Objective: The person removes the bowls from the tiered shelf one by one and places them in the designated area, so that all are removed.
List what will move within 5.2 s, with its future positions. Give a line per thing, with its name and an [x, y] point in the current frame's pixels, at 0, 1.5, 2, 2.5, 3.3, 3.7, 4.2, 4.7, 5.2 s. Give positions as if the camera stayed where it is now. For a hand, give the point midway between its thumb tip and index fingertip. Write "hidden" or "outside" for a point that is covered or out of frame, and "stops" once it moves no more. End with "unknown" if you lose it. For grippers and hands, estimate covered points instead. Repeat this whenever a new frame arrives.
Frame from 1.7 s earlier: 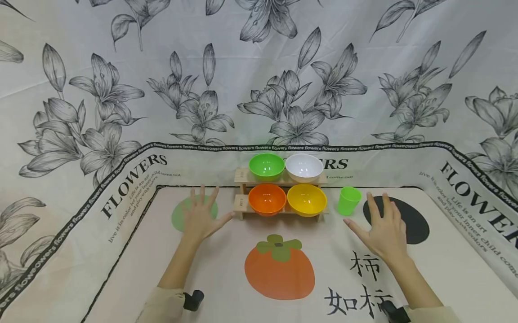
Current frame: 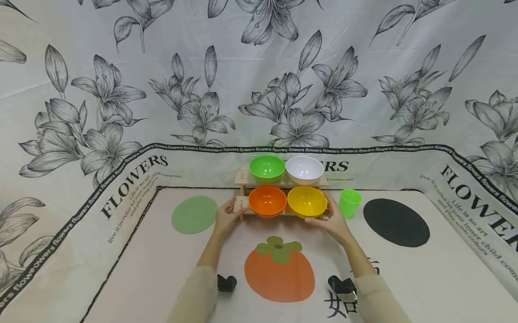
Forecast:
yellow bowl: [308, 202] [313, 215] [302, 233] [278, 242] [266, 246] stops
right hand: [323, 203] [328, 217] [316, 234] [293, 240] [281, 245] [281, 246] [297, 215] [294, 202] [290, 199]

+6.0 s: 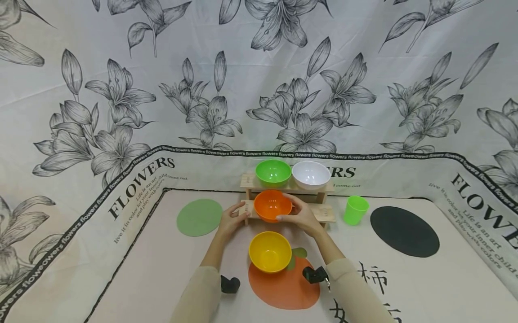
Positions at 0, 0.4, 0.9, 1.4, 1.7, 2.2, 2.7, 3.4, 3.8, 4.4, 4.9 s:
orange bowl: [273, 205] [273, 205] [275, 205] [277, 207] [284, 209] [298, 218] [307, 231] [312, 244] [312, 248] [313, 253] [314, 253]
right hand: [287, 204] [287, 205] [289, 204] [291, 207] [299, 210] [312, 219] [322, 231] [326, 246] [328, 249] stops

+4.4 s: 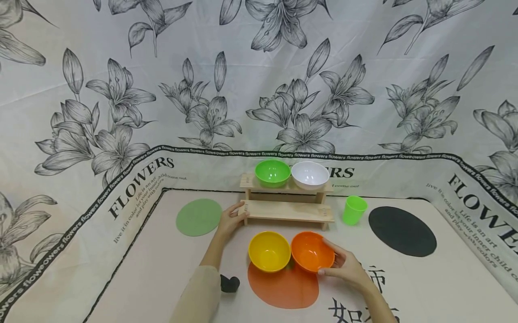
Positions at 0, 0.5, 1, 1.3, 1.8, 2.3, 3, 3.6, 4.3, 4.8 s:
right hand: [327, 251] [327, 252] [323, 252] [327, 246] [333, 224] [337, 205] [339, 187] [338, 182] [332, 179] [326, 177]

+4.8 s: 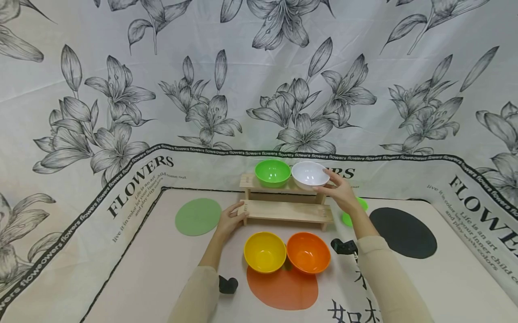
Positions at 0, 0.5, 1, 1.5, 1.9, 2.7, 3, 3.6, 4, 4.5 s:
white bowl: [310, 175] [311, 175] [312, 176] [314, 178] [315, 184] [325, 202] [328, 208] [338, 218] [344, 226] [352, 235]
right hand: [327, 177] [325, 177] [327, 177] [329, 180] [330, 186] [340, 205] [344, 212] [354, 221] [360, 229] [368, 238]

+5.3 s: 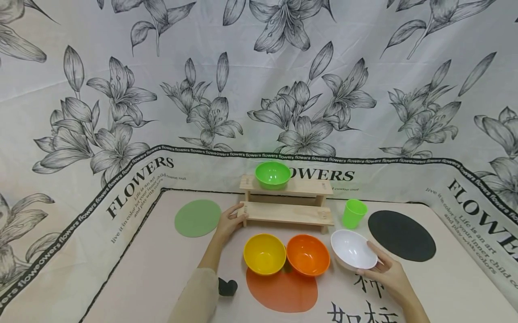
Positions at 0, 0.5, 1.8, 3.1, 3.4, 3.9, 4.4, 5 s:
right hand: [369, 253] [368, 257] [369, 231] [323, 189] [317, 185] [308, 178] [295, 173] [287, 173]

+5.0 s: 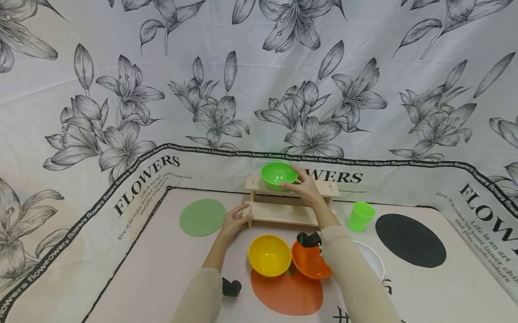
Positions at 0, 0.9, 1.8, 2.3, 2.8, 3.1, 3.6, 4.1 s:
green bowl: [279, 176] [280, 175] [288, 182] [307, 193] [330, 207] [344, 218] [367, 233] [395, 247]
right hand: [294, 174] [294, 175] [303, 183] [322, 194] [345, 210] [360, 221] [384, 237] [412, 252]

